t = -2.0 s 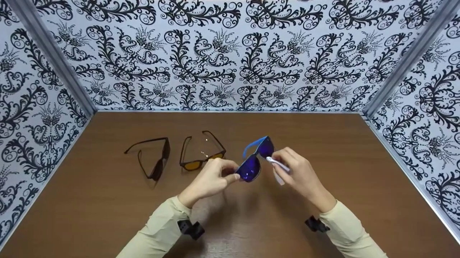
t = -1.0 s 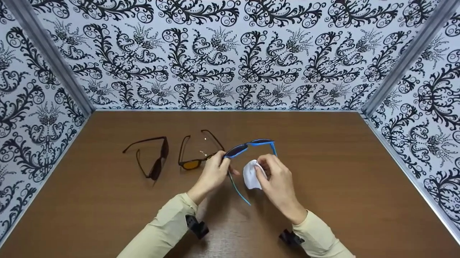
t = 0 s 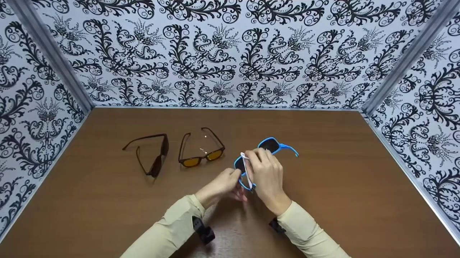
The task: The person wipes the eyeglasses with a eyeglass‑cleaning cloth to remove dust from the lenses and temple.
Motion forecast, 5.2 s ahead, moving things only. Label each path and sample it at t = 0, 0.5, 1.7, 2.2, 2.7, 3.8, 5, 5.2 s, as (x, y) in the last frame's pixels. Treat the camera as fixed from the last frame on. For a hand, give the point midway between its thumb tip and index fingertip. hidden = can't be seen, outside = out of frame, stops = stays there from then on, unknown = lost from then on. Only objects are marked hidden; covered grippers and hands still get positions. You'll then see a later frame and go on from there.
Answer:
blue-framed sunglasses: (257, 156) (256, 158) (263, 163) (261, 164) (260, 166) (260, 176) (259, 173) (259, 171)
white cleaning cloth: (247, 168) (241, 171) (241, 167) (254, 174) (244, 176) (267, 179) (272, 178) (271, 174)
right hand: (246, 157) (246, 172) (244, 169) (251, 164) (247, 178) (274, 160) (279, 162) (278, 158)

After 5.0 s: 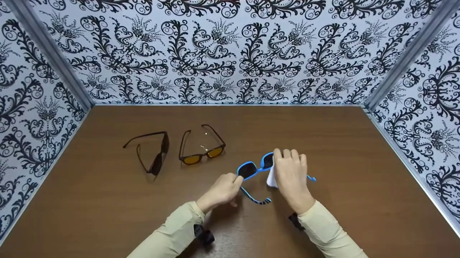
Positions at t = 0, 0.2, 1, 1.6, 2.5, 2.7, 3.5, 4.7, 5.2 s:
blue-framed sunglasses: (259, 170) (260, 168) (260, 171) (259, 171) (235, 157) (230, 155) (231, 154) (249, 169) (247, 163)
white cleaning cloth: (272, 175) (271, 171) (272, 171) (271, 174) (272, 174) (291, 164) (295, 172) (276, 170) (276, 167)
left hand: (241, 186) (242, 186) (242, 187) (240, 188) (220, 174) (216, 172) (217, 177) (230, 190) (229, 184)
right hand: (280, 159) (279, 155) (279, 155) (280, 157) (283, 163) (303, 154) (306, 165) (281, 162) (282, 160)

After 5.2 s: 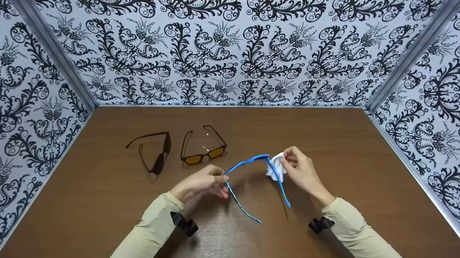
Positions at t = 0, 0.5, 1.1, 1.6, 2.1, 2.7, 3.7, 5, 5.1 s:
blue-framed sunglasses: (247, 163) (238, 153) (230, 147) (229, 146) (239, 154) (252, 167) (240, 155) (244, 151) (245, 151)
white cleaning cloth: (277, 167) (278, 172) (279, 179) (274, 184) (274, 181) (271, 174) (278, 191) (260, 204) (258, 203)
left hand: (229, 184) (224, 176) (216, 168) (217, 168) (225, 177) (234, 189) (225, 178) (230, 176) (232, 177)
right hand: (283, 160) (285, 166) (286, 172) (281, 178) (283, 172) (280, 165) (288, 182) (261, 197) (259, 197)

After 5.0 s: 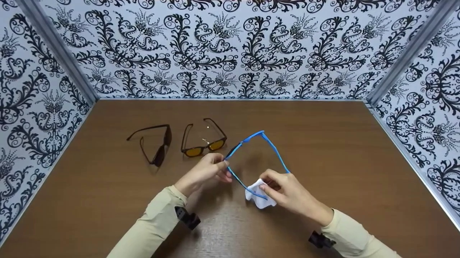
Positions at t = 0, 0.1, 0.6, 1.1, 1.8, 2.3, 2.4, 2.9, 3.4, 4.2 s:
blue-framed sunglasses: (244, 143) (245, 143) (251, 146) (255, 150) (256, 151) (246, 141) (243, 140) (235, 135) (236, 139) (252, 145)
white cleaning cloth: (259, 194) (257, 194) (248, 187) (246, 184) (245, 181) (253, 194) (256, 194) (268, 198) (263, 198) (247, 189)
left hand: (230, 168) (232, 168) (237, 170) (239, 175) (240, 176) (231, 165) (229, 163) (221, 158) (223, 160) (238, 169)
right hand: (260, 188) (259, 187) (249, 182) (246, 180) (245, 176) (254, 188) (258, 189) (273, 194) (261, 196) (245, 179)

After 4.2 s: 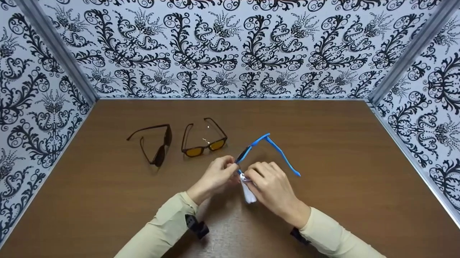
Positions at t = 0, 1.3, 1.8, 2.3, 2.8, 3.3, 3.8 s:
blue-framed sunglasses: (252, 145) (243, 136) (240, 133) (244, 134) (255, 126) (268, 141) (260, 149)
white cleaning cloth: (247, 189) (265, 190) (279, 172) (295, 171) (302, 168) (305, 171) (303, 172)
left hand: (238, 169) (233, 159) (229, 157) (232, 155) (240, 145) (244, 144) (239, 147)
right hand: (246, 179) (266, 184) (288, 176) (304, 167) (314, 164) (318, 167) (315, 168)

